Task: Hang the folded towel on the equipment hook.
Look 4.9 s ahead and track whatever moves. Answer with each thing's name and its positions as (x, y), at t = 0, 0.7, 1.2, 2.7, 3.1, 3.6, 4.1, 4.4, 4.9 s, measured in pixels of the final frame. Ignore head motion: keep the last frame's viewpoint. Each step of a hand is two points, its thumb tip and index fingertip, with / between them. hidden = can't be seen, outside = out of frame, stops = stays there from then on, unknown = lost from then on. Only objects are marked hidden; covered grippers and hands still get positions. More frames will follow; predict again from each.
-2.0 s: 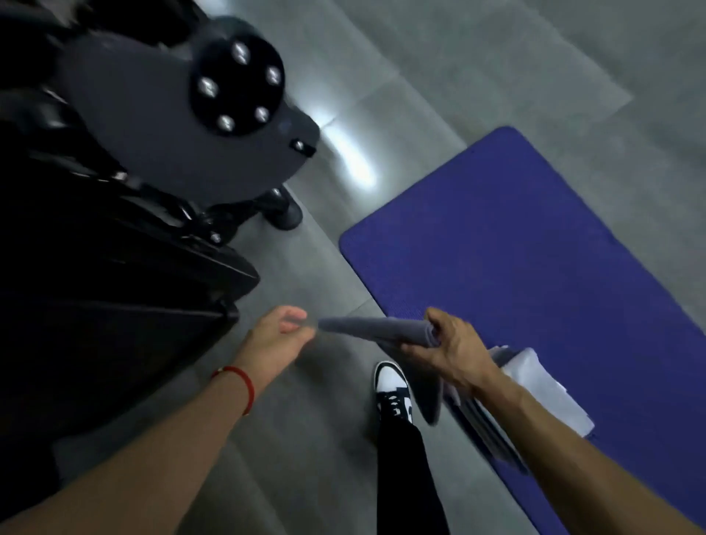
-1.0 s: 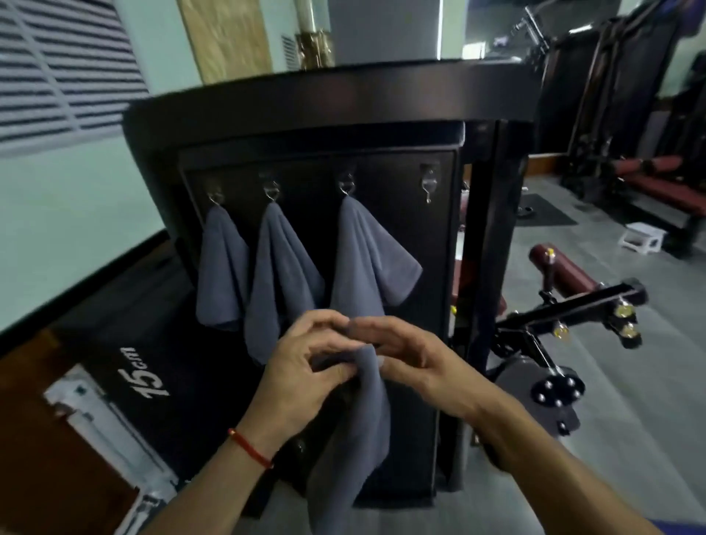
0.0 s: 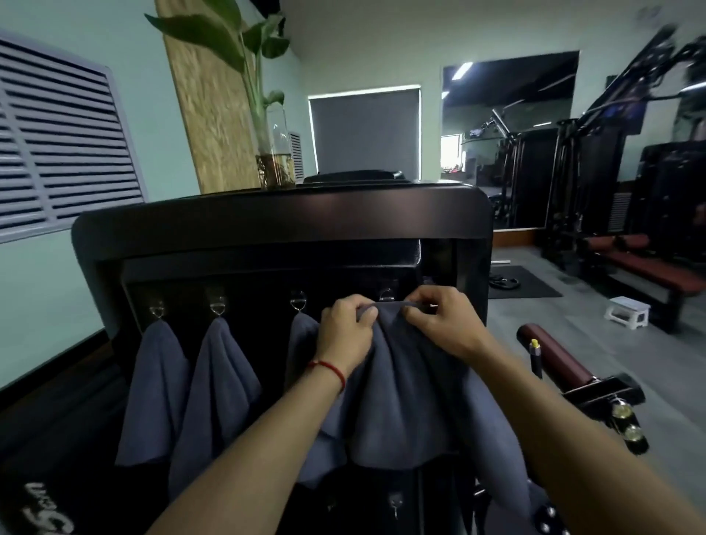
large dark gray towel: (417, 395) (399, 411) (408, 419) hidden hidden hidden hidden hidden (396, 398)
left hand: (370, 311)/(373, 309) (365, 338)/(380, 329) (374, 397)/(372, 352) outside outside outside outside outside outside
right hand: (408, 311)/(404, 309) (400, 331)/(392, 332) (416, 407)/(409, 372) unknown

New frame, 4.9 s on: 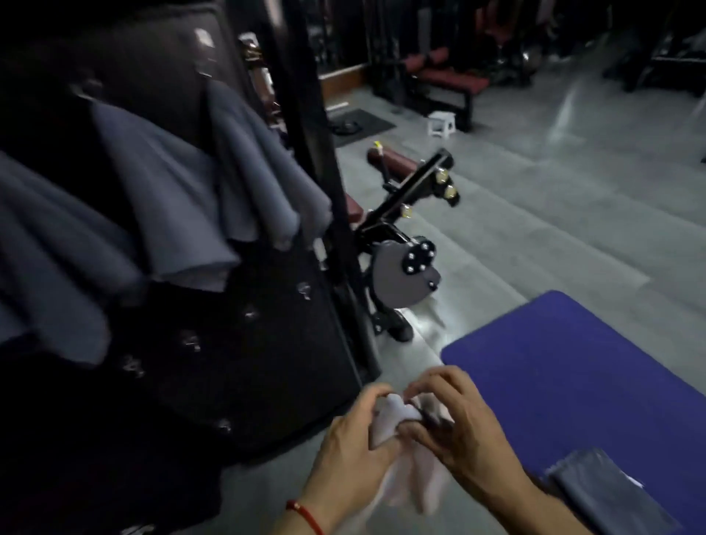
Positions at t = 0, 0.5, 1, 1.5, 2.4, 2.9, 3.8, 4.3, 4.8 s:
light gray towel: (406, 452) (220, 501) (166, 502) (188, 431) (214, 417) (222, 420) (219, 399) (194, 407) (194, 407)
left hand: (412, 436)/(401, 395) (116, 483)/(125, 450) (70, 480)/(70, 478) (100, 408)/(107, 402) (134, 385)/(135, 378) (152, 390)/(146, 378) (136, 427)/(132, 407) (282, 424)/(286, 405) (542, 439)/(535, 421)
right hand: (397, 426)/(406, 405) (128, 465)/(124, 458) (93, 454)/(91, 458) (128, 390)/(135, 390) (151, 372)/(162, 366) (145, 380)/(147, 372) (184, 413)/(190, 389) (372, 461)/(373, 436) (619, 510)/(613, 487)

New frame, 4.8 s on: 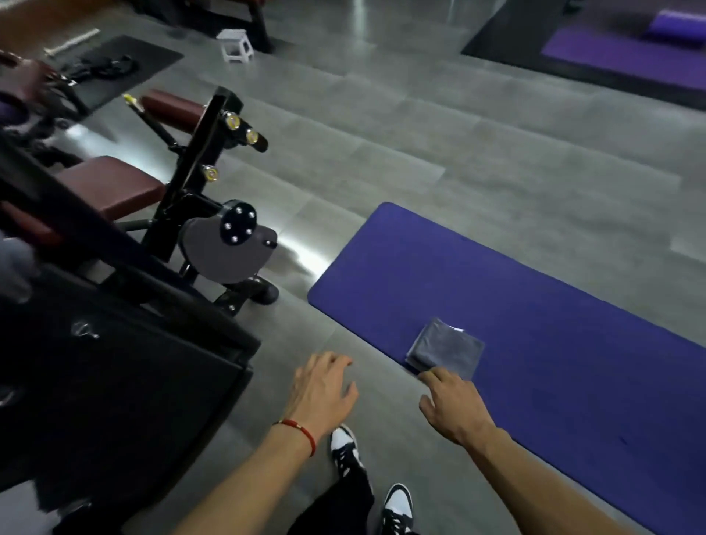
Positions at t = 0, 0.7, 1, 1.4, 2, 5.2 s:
small dark gray towel: (447, 350) (447, 350) (447, 350) (451, 342) (406, 321) outside
left hand: (354, 380)/(351, 363) (392, 320)/(389, 311) (382, 340)/(379, 333) (384, 354)/(382, 346) (398, 337)/(390, 320) unknown
right hand: (423, 394)/(421, 375) (440, 348)/(434, 345) (429, 356)/(415, 343) (432, 357)/(420, 346) (425, 327)/(418, 321) outside

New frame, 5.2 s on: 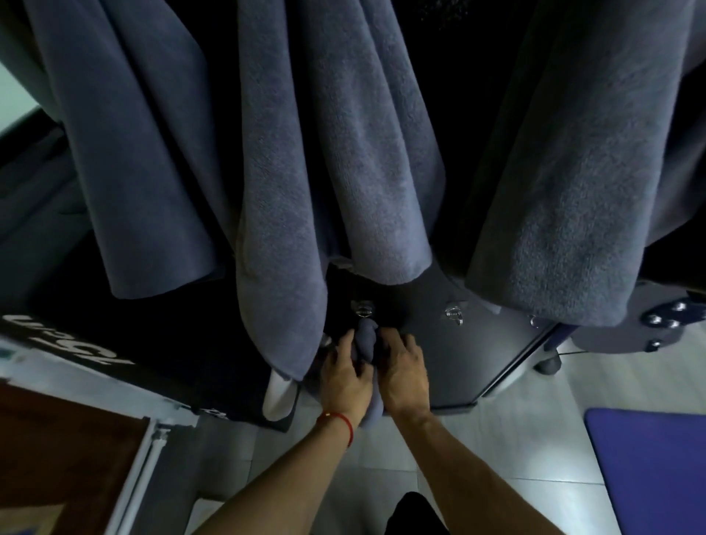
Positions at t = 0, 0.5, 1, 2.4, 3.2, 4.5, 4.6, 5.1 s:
small dark gray towel: (368, 359) (375, 371) (366, 380) (361, 362) stops
right hand: (376, 354)/(376, 337) (388, 360)/(383, 343) (381, 380)/(378, 353) outside outside outside outside outside

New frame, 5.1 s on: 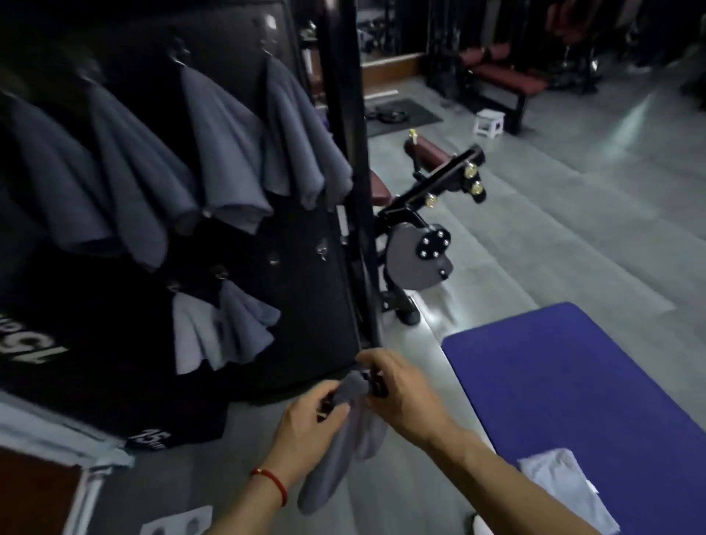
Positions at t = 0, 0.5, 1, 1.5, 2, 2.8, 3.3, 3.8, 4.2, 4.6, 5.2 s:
small gray towel: (345, 441) (277, 411) (277, 318) (278, 299) (281, 297) (287, 296) (290, 300) (295, 315) (293, 303) stops
left hand: (347, 407)/(350, 390) (265, 379)/(273, 371) (268, 299)/(268, 295) (263, 277)/(261, 278) (266, 269)/(266, 270) (272, 274)/(271, 283) (289, 295)/(274, 282) (289, 304)/(275, 306) (285, 301)/(270, 287) (285, 303)/(280, 293) (444, 325)/(439, 312)
right hand: (357, 395)/(357, 370) (279, 371)/(279, 359) (282, 299)/(277, 290) (275, 272)/(274, 253) (281, 268)/(288, 268) (294, 275)/(296, 276) (287, 296)/(288, 283) (305, 300)/(300, 296) (305, 306)/(305, 287) (334, 301)/(334, 294) (488, 392)/(489, 380)

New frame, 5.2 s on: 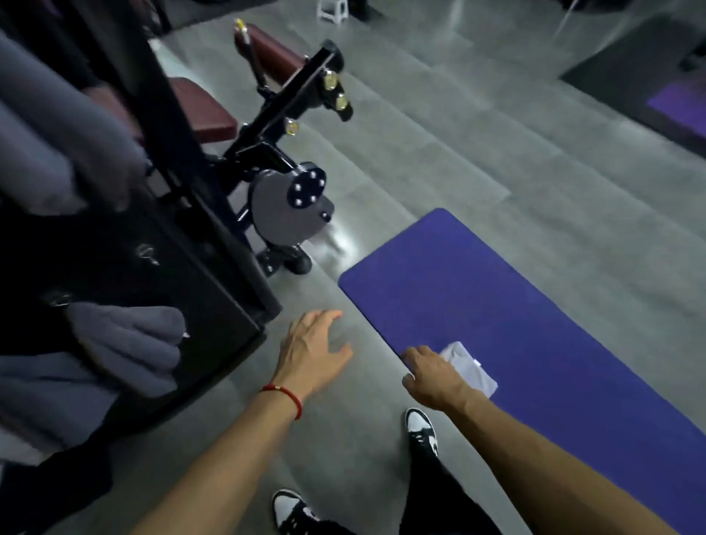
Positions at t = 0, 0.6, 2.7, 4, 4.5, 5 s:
light gray towel: (469, 370) (469, 370) outside (190, 287) (186, 281) (199, 297)
left hand: (352, 340)/(340, 312) (429, 323)/(424, 310) outside (155, 272)/(150, 282) (191, 280)/(161, 273) (197, 294)/(179, 294)
right hand: (409, 375)/(405, 356) (456, 383)/(455, 375) outside/(108, 524) unknown

